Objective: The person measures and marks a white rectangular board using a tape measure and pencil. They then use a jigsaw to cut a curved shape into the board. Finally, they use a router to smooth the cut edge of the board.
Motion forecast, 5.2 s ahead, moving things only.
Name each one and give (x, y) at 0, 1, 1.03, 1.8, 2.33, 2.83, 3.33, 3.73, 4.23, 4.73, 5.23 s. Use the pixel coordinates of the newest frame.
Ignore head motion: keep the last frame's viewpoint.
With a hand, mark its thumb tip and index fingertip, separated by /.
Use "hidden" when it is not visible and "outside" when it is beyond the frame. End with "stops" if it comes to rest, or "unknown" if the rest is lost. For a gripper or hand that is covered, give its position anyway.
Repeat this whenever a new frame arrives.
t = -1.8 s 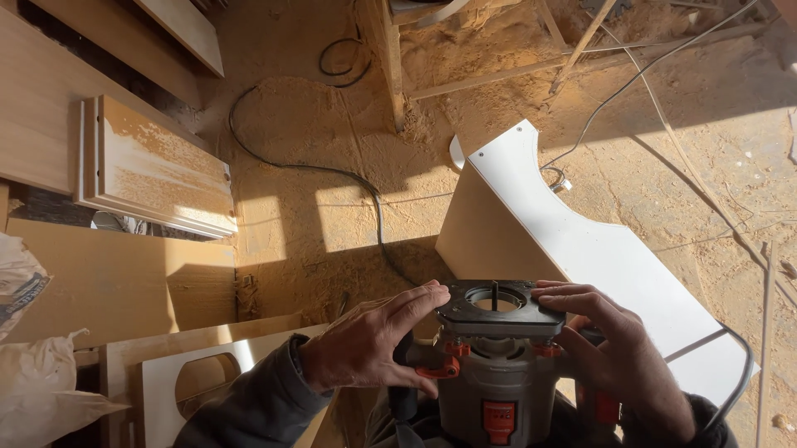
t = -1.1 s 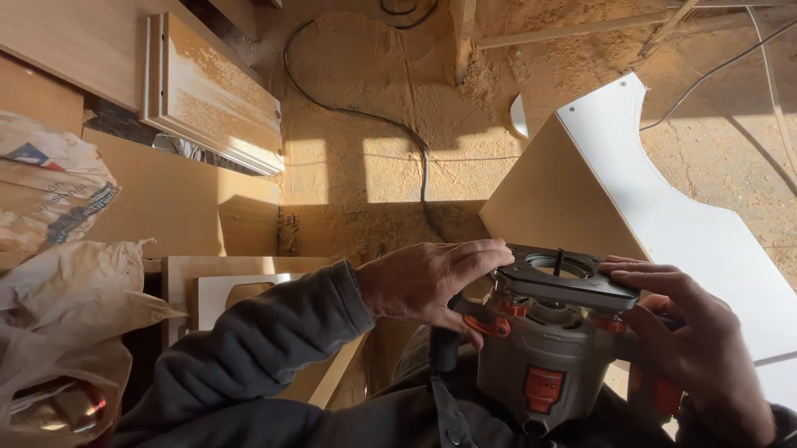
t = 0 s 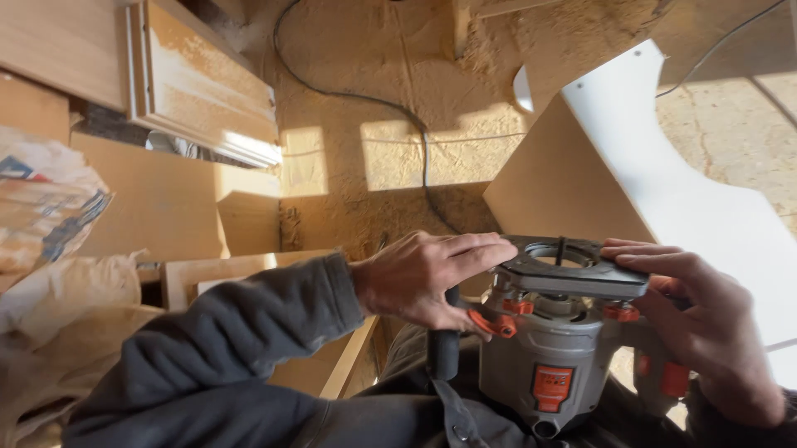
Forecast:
gray and black plunge router: (552, 342) (562, 349) (563, 349) (542, 286) (674, 211) outside (762, 12) (745, 13) (745, 6) (743, 12) (715, 23)
left hand: (477, 350)/(501, 258) (481, 329)/(483, 302) (482, 330)/(483, 304) (432, 267)/(445, 263) (473, 103)/(553, 148) outside (639, 7)/(617, 2) (626, 7)/(603, 8) outside/(602, 3) (632, 1)/outside (597, 16)/(589, 17)
right hand: (627, 298)/(617, 266) (645, 319)/(639, 279) (647, 319)/(639, 279) (711, 303)/(670, 259) outside outside outside outside outside outside outside

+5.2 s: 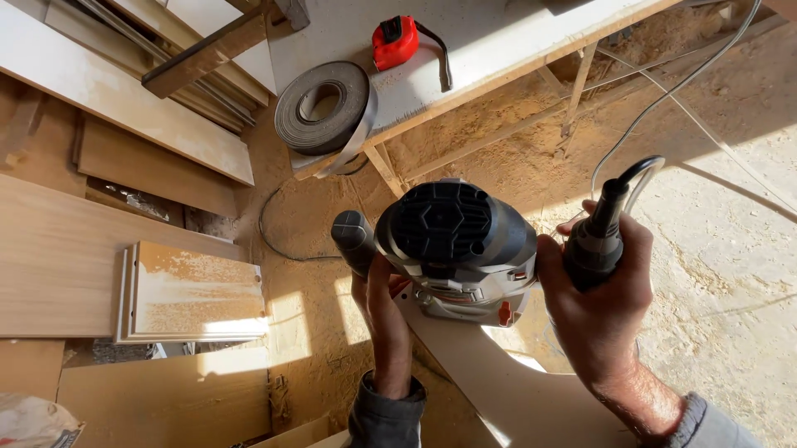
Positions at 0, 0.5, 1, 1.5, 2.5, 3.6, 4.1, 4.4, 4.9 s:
gray and black plunge router: (458, 253) (464, 251) (486, 226) (472, 225) (474, 217) (471, 214) (472, 218) (471, 219) (473, 211)
left hand: (377, 256)/(389, 244) (386, 254)/(386, 241) (399, 223)/(402, 221) (393, 220)/(390, 229) (393, 222)/(389, 229) stops
right hand: (540, 245)/(591, 213) (548, 243)/(597, 211) (569, 224)/(609, 201) (565, 212)/(596, 196) (559, 192)/(581, 195) (555, 190)/(572, 193) (557, 199)/(575, 202) (554, 205)/(574, 206) (559, 189)/(574, 192)

